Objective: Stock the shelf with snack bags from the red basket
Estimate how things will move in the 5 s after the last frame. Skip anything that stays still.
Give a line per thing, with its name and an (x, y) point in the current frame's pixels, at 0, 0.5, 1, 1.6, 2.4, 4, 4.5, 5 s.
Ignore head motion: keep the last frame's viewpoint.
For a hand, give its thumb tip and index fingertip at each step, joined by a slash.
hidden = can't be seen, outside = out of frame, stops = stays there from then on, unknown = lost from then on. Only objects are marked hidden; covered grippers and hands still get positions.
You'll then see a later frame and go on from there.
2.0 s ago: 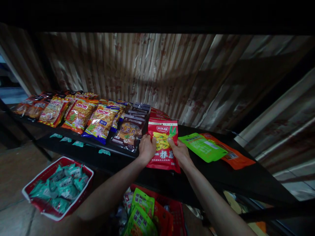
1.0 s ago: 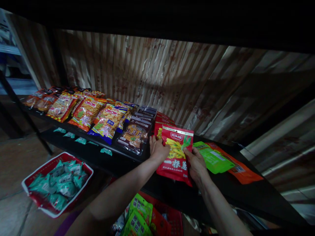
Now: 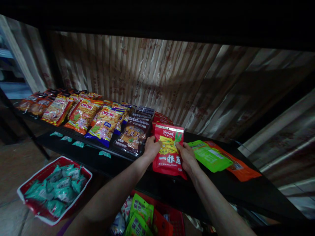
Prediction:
left hand: (160, 148)/(160, 147) (161, 147)/(159, 148) (158, 148)/(159, 147) (158, 147)/(157, 145) (173, 170)/(169, 152) (178, 176)/(169, 155) stops
right hand: (175, 147)/(179, 149) (174, 148)/(178, 150) (172, 150)/(174, 149) (172, 149)/(173, 148) (173, 146)/(173, 146) unknown

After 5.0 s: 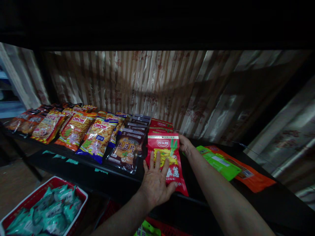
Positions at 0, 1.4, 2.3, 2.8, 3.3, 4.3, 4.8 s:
red snack bag with yellow sticks picture: (165, 161) (163, 155) (164, 155) (164, 154) (164, 150) stops
left hand: (180, 191)/(169, 165) (172, 185)/(168, 161) (165, 184)/(160, 162) (163, 184)/(159, 164) (163, 177)/(158, 158) (159, 148)/(150, 143) (162, 143)/(150, 143)

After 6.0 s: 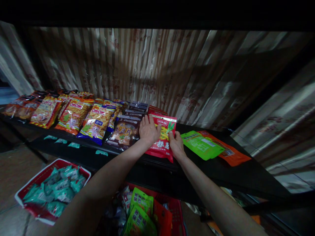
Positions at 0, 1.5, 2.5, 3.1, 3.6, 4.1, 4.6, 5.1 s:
left hand: (160, 130)/(151, 120) (156, 169)/(158, 153) (149, 164)/(154, 153) (150, 165)/(151, 152) (147, 177)/(151, 163) (150, 174)/(150, 160) (150, 176)/(151, 160) (154, 169)/(152, 155)
right hand: (172, 136)/(171, 138) (162, 155)/(165, 141) (161, 154)/(164, 143) (161, 156)/(167, 143) (167, 163)/(171, 150) (166, 156)/(170, 145) (155, 152)/(156, 139) (155, 152)/(157, 139)

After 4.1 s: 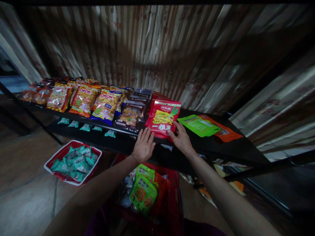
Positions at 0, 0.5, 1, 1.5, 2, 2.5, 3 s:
left hand: (154, 149)/(155, 139) (154, 150)/(156, 138) (158, 145)/(156, 134) (160, 124)/(155, 117) (159, 124)/(154, 117) (160, 121)/(153, 114) (162, 117)/(151, 111)
right hand: (169, 135)/(173, 126) (159, 132)/(161, 122) (159, 132)/(161, 121) (161, 132)/(160, 122) (163, 127)/(174, 117) (165, 126)/(173, 118) (165, 124)/(173, 117)

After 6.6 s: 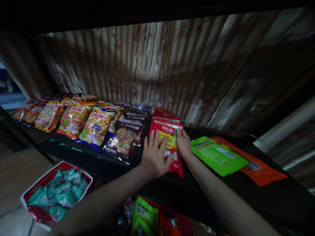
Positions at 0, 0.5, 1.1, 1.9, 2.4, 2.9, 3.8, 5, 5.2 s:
dark brown snack bag: (123, 140) (123, 140) (123, 140) (123, 140) (123, 140) (123, 140) (126, 135) stops
left hand: (175, 161)/(168, 142) (170, 167)/(163, 149) (171, 168)/(162, 148) (171, 170)/(164, 148) (156, 187)/(162, 170) (121, 159)/(121, 146) (126, 147)/(120, 135) (125, 141)/(120, 132) (125, 141)/(121, 133)
right hand: (180, 133)/(176, 135) (161, 133)/(161, 124) (154, 128)/(159, 124) (162, 143)/(162, 135) (177, 166)/(178, 152) (146, 164)/(146, 148) (135, 139)/(145, 134) stops

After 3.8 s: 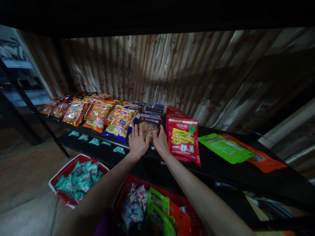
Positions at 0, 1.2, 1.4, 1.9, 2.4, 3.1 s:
left hand: (148, 141)/(141, 131) (146, 136)/(139, 128) (145, 136)/(141, 129) (145, 143)/(144, 133) (146, 152)/(146, 141) (170, 221)/(179, 211)
right hand: (156, 134)/(162, 130) (156, 134)/(162, 128) (155, 134)/(161, 128) (150, 135)/(151, 127) (152, 133)/(152, 126) (187, 213)/(179, 195)

